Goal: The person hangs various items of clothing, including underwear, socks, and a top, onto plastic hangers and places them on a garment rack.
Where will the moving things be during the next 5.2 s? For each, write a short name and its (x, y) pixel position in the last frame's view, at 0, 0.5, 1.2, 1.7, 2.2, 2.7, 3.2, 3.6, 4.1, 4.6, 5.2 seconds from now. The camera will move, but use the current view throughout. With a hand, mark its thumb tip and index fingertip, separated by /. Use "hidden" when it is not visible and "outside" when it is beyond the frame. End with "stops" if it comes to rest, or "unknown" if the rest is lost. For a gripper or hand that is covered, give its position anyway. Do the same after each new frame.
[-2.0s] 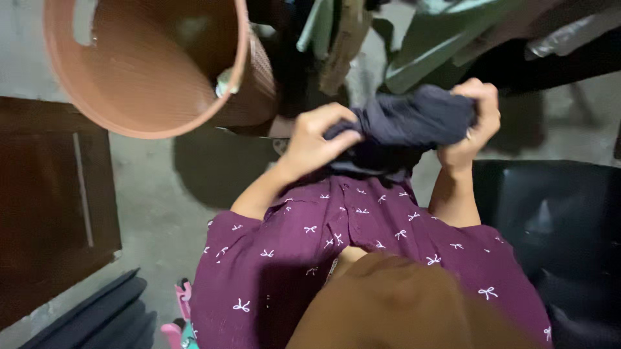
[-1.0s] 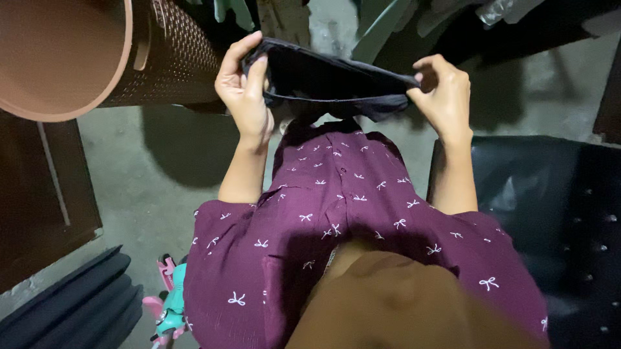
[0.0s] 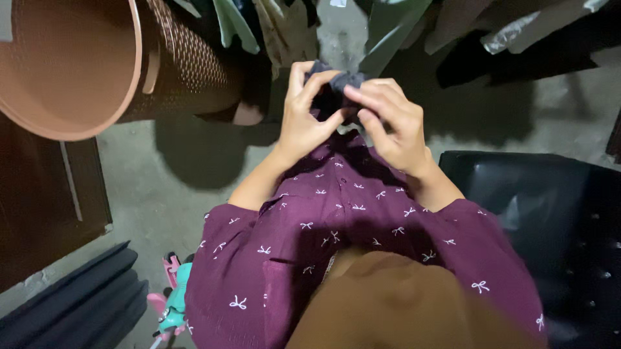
dark navy underwear: (337, 87) (370, 83) (357, 50) (365, 64) (362, 91) (377, 116) (404, 157) (396, 144) (383, 105) (389, 115) (392, 131)
teal wire hanger: hidden hidden outside (417, 12) (412, 95) (461, 164) (441, 156) (424, 142) (454, 112) (420, 105) (407, 111)
left hand: (348, 110)/(338, 78) (368, 108)/(361, 92) (378, 88)/(360, 88) (385, 95)/(373, 77) (381, 114)/(371, 53) (392, 127)/(376, 78) (413, 159)/(412, 129) (401, 155)/(392, 128) (380, 149)/(384, 139) (384, 198)/(383, 189) (382, 222)/(375, 213)
right hand: (361, 111)/(352, 88) (417, 59)/(420, 39) (426, 9)/outside (408, 50)/(425, 5) (440, 113)/(433, 96) (502, 182)/(488, 170) (475, 165)/(457, 157) (468, 147)/(454, 140) (496, 121)/(487, 124) (493, 42)/(509, 23) (464, 44)/(480, 25)

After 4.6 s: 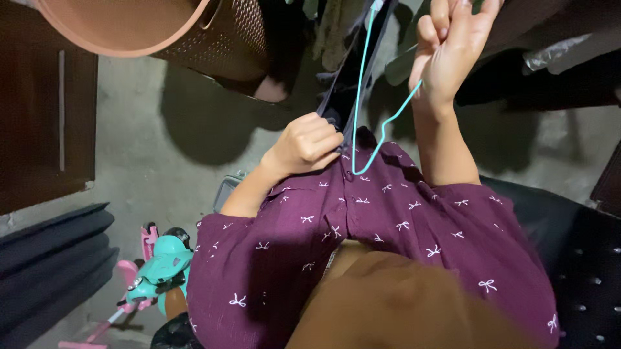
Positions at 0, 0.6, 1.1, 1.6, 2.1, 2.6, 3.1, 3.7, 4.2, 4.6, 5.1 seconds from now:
dark navy underwear: (351, 63) (351, 79) (346, 82) (349, 73) (361, 64) (375, 68) (382, 45) outside outside outside outside
teal wire hanger: (388, 63) (376, 69) (370, 70) (371, 53) (394, 63) (395, 66) (404, 38) outside outside outside outside
left hand: (337, 155)/(336, 142) (329, 176)/(322, 164) (328, 181)/(318, 166) (338, 165)/(328, 152) (357, 147)/(362, 121) (366, 135)/(366, 108) (363, 71)/(364, 36) outside outside outside outside
right hand: outside outside (421, 4)/outside (405, 18)/(412, 14) (420, 33)/(406, 16) (420, 29)/(405, 8) outside outside outside outside outside

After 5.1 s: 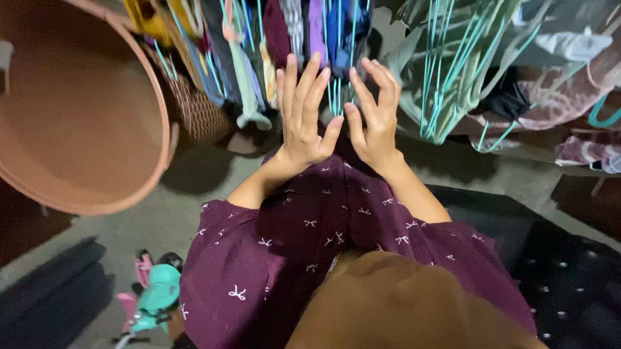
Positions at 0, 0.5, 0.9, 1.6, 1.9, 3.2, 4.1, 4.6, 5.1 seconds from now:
pale green underwear: hidden hidden (151, 113) (151, 113) (151, 113) (193, 114) (140, 143) (176, 150) (142, 151)
left hand: (340, 114)/(322, 72) (273, 167)/(244, 137) (175, 187)/(131, 171) unknown
right hand: (346, 103)/(351, 72) (292, 152)/(281, 136) (212, 164)/(191, 155) unknown

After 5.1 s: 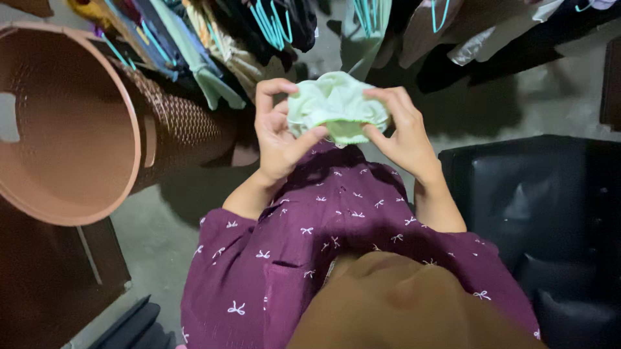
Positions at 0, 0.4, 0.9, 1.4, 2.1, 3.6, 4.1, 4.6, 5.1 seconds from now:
pale green underwear: (337, 109) (361, 90) (355, 66) (360, 54) (407, 93) (384, 121) (383, 119) (384, 122) (382, 91)
translucent white plastic hanger: hidden hidden (464, 7) (453, 73) (416, 107) (397, 120) (397, 120) (396, 122) (446, 103)
left hand: (324, 131)/(290, 88) (359, 110)/(355, 83) (381, 102)/(385, 70) (356, 63)/(372, 30) (418, 118)/(437, 92) (401, 140)/(393, 128) (393, 135)/(399, 123) (364, 137)/(375, 116) (352, 135)/(361, 123)
right hand: (365, 128)/(368, 93) (405, 55)/(423, 21) (432, 11)/outside (479, 106)/(482, 75) (442, 125)/(433, 109) (427, 137)/(421, 122) (427, 139)/(421, 126) (428, 141)/(420, 126) (498, 106)/(491, 95)

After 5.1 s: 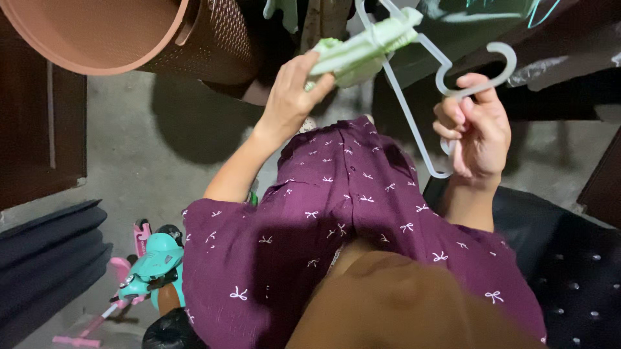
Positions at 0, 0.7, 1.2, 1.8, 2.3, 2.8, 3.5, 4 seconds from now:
pale green underwear: (364, 50) (368, 62) (380, 72) (384, 69) (401, 48) outside outside outside
translucent white plastic hanger: (419, 82) (401, 68) (404, 59) (387, 88) (431, 51) outside outside outside
left hand: (317, 89)/(327, 77) (354, 147)/(342, 134) (351, 154)/(342, 141) (377, 94)/(365, 80) (385, 123)/(380, 87) (375, 27)/outside (390, 20)/outside (375, 64)/(359, 2)
right hand: (468, 102)/(466, 87) (435, 55)/(450, 25) (395, 56)/(412, 36) (393, 65)/(386, 55) (415, 78)/(445, 8) outside outside (387, 40)/(401, 10)

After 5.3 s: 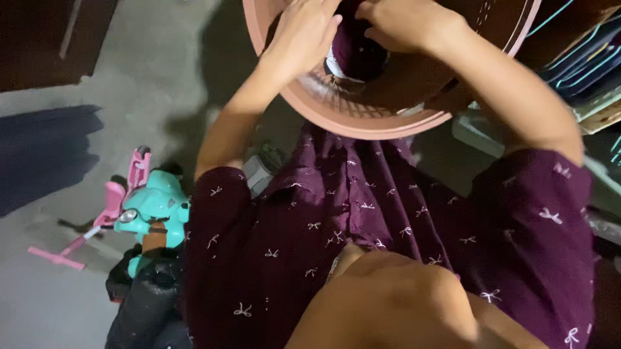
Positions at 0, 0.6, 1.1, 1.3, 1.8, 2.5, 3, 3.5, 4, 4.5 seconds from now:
maroon garment with elastic waistband: (357, 50) (357, 50) (332, 43) (336, 51) (354, 65) (410, 111) (481, 167) (510, 193) (458, 155) (458, 155)
right hand: (370, 34)/(362, 16) (344, 52)/(332, 41) (336, 55)/(325, 51) (335, 66)/(324, 66) (375, 76)/(362, 54) (449, 196)/(482, 168) (555, 224)/(565, 216) (591, 231)/(613, 230) (525, 210)/(555, 208) (564, 220)/(573, 217)

